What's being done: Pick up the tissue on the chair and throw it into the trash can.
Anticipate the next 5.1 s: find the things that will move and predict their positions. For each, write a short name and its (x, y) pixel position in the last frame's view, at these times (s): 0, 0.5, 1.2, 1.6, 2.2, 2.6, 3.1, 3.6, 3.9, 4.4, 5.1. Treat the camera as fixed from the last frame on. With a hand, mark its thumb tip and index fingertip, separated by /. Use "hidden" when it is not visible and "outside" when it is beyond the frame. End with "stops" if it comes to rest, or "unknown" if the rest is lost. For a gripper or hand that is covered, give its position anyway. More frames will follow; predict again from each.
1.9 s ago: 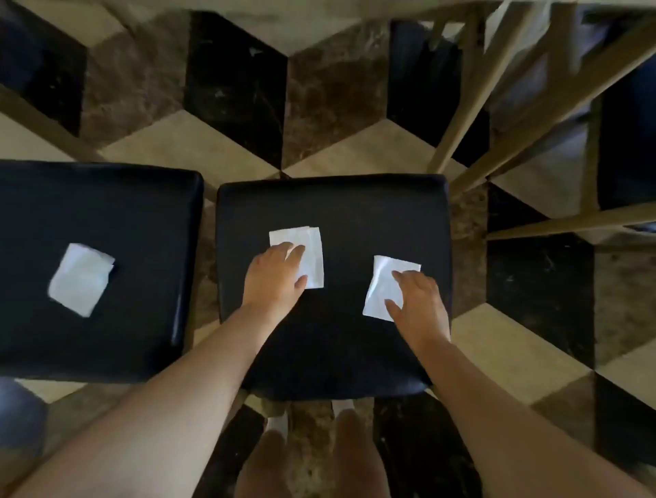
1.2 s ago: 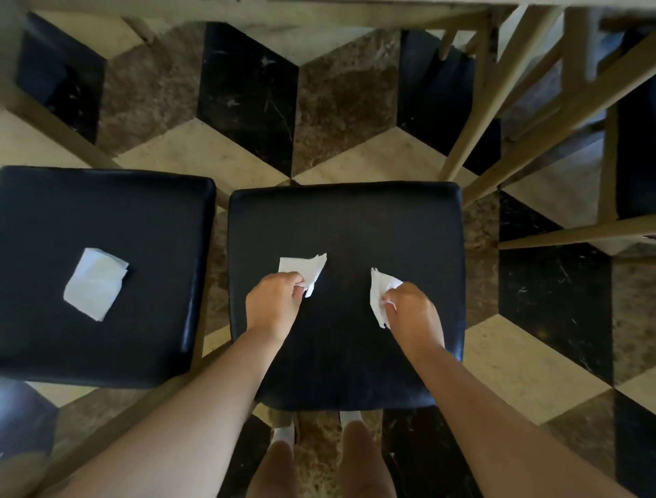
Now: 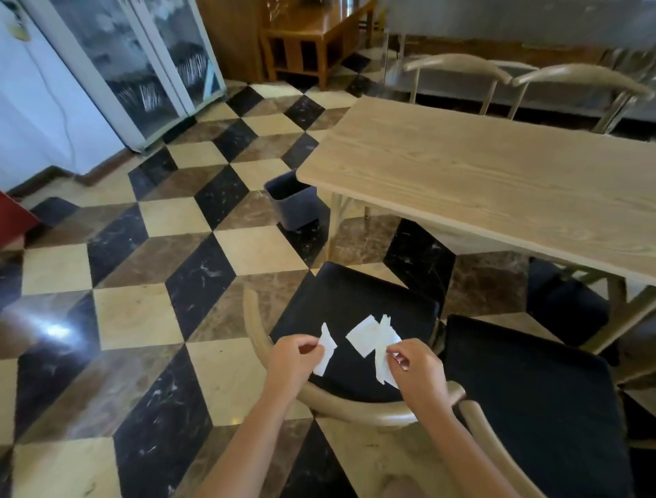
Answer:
white tissue: (325, 349) (313, 279) (317, 280) (323, 297) (323, 296) (312, 293) (309, 284) (245, 234) (170, 222) (147, 186) (211, 133)
white tissue: (386, 351) (322, 268) (323, 276) (324, 294) (324, 294) (313, 292) (310, 282) (246, 231) (170, 219) (147, 182) (213, 131)
white tissue: (364, 335) (364, 335) (364, 335) (364, 335) (356, 334) (356, 337) (353, 314) (281, 240) (209, 219) (169, 183) (232, 132)
left hand: (322, 345)/(323, 343) (313, 279)/(319, 280) (318, 280)/(319, 278) (317, 301)/(318, 297) (316, 303)/(319, 300) (304, 303)/(308, 298) (302, 292)/(302, 289) (236, 244)/(234, 243) (158, 231)/(162, 231) (135, 191)/(138, 191) (203, 134)/(203, 137)
right hand: (393, 356)/(387, 352) (324, 274)/(321, 270) (323, 283)/(321, 277) (359, 333)/(367, 324) (370, 330)/(364, 331) (348, 349)/(353, 337) (358, 320)/(356, 325) (284, 241)/(285, 240) (214, 218)/(213, 215) (173, 183)/(172, 183) (235, 133)/(235, 132)

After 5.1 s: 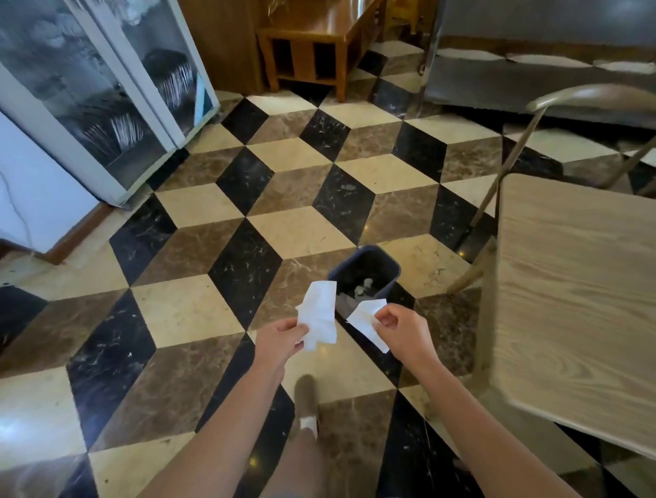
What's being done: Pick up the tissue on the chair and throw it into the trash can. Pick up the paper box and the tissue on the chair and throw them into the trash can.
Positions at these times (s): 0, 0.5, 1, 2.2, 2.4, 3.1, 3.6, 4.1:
white tissue: (318, 313) (330, 245) (350, 258) hidden hidden hidden hidden hidden
white tissue: (320, 309) (331, 243) (352, 257) hidden hidden hidden hidden hidden
white tissue: (369, 321) (354, 216) (363, 239) hidden hidden hidden hidden hidden
left hand: (306, 324)/(300, 318) (319, 249)/(322, 248) (342, 263)/(341, 261) (310, 131)/(305, 125) (294, 101)/(290, 96) (310, 48)/(311, 46) (389, 17)/(389, 14) outside
right hand: (373, 321)/(374, 320) (367, 252)/(365, 251) (371, 265)/(371, 267) (333, 132)/(337, 127) (316, 103)/(324, 96) (327, 53)/(337, 51) (403, 20)/(411, 19) outside

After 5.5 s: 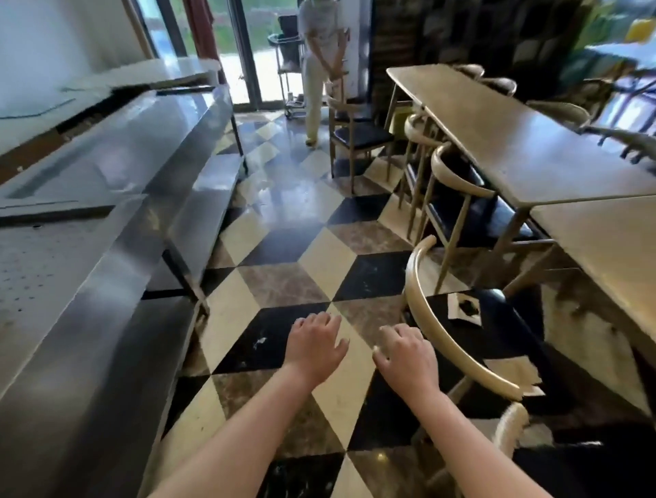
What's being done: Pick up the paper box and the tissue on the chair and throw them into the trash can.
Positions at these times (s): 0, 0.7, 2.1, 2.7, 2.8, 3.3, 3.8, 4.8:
cardboard piece with hole: (464, 308) (464, 308) (464, 308) (483, 313) (488, 304) (530, 277) (600, 319) hidden
flattened brown paper box: (515, 375) (515, 375) (515, 375) (519, 362) (526, 351) (563, 296) (630, 351) (608, 457)
left hand: (348, 334)/(339, 315) (466, 256)/(465, 247) (454, 304)/(459, 293) (472, 302)/(473, 302) (480, 297)/(483, 296) (525, 273)/(525, 271) (597, 322)/(599, 321) (589, 434)/(597, 432)
right hand: (373, 344)/(379, 329) (476, 271)/(487, 265) (511, 385)/(527, 399) (520, 377)/(524, 376) (530, 366)/(534, 367) (574, 317)/(583, 308) outside outside

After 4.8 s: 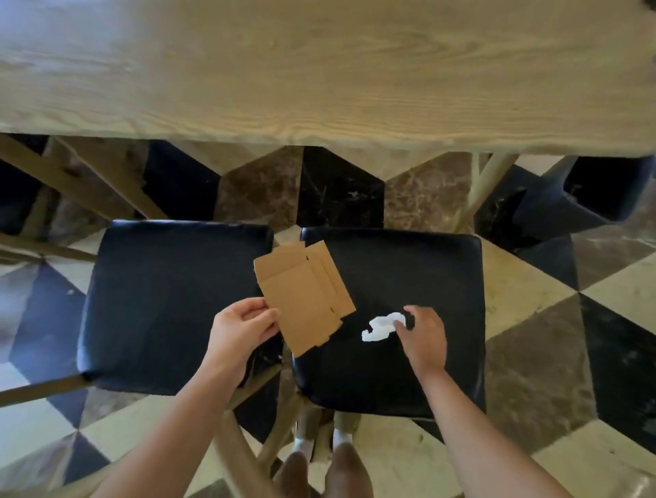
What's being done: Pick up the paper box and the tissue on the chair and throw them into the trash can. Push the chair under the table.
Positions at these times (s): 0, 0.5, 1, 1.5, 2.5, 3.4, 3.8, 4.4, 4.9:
flattened brown paper box: (304, 296) (308, 305) (339, 360) outside outside outside outside outside hidden
small crumpled white tissue: (383, 327) (386, 325) (446, 385) outside outside outside outside hidden hidden
left hand: (276, 308)/(276, 299) (279, 318)/(281, 310) (299, 369)/(299, 359) outside outside outside outside/(649, 159) (651, 159)/(638, 159) outside
right hand: (397, 322)/(406, 308) (393, 333)/(390, 325) (452, 399)/(459, 391) outside outside outside outside outside outside

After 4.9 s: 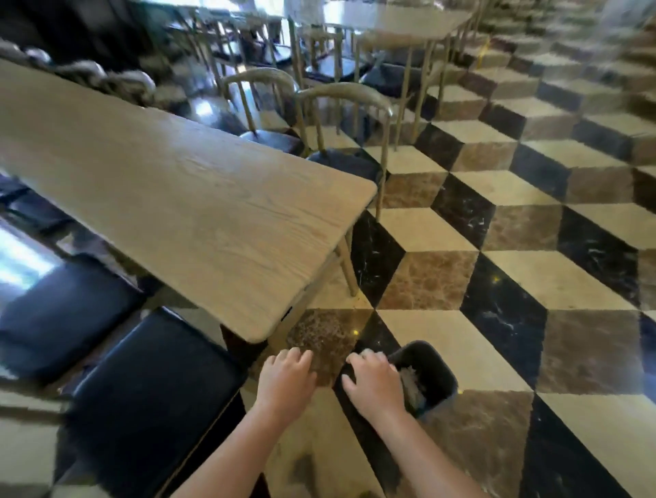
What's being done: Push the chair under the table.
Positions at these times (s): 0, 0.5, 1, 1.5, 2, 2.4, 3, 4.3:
wooden chair with black seat: (64, 318) (64, 318) (64, 318) (64, 318) (64, 318) (64, 318) (54, 313) (93, 272)
left hand: (317, 367)/(312, 351) (149, 447)/(146, 438) outside outside outside outside outside outside
right hand: (340, 368)/(347, 356) (168, 439)/(185, 414) outside outside outside outside outside outside

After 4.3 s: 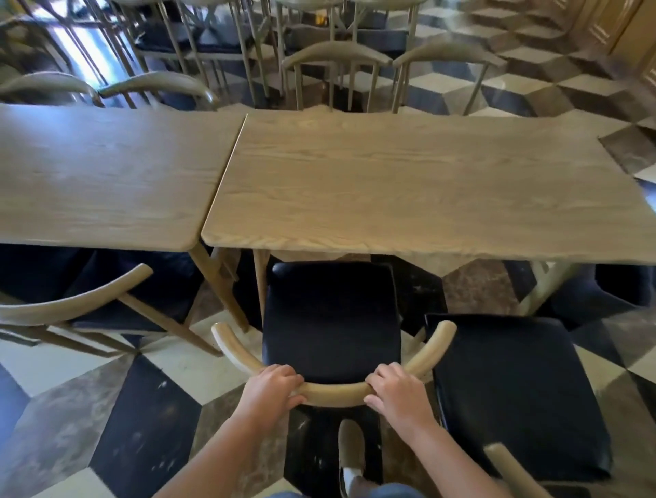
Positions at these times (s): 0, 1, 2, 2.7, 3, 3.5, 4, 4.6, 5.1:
wooden chair with black seat: (332, 323) (324, 298) (339, 299) stops
wooden chair with black seat: (518, 395) (518, 395) (518, 395) (545, 416) (551, 419) (543, 376) (526, 319) (538, 298) (570, 296)
left hand: (309, 392)/(308, 374) (294, 311)/(293, 301) (600, 488)/(574, 450) outside outside (626, 483)/(597, 465) (571, 381)/(546, 370) (548, 373)/(538, 348) (575, 339)/(544, 321)
right hand: (362, 401)/(366, 383) (340, 314)/(348, 305) (645, 469)/(627, 440) outside outside outside (639, 419)/(638, 393) (614, 364)/(614, 343) (618, 340)/(608, 321)

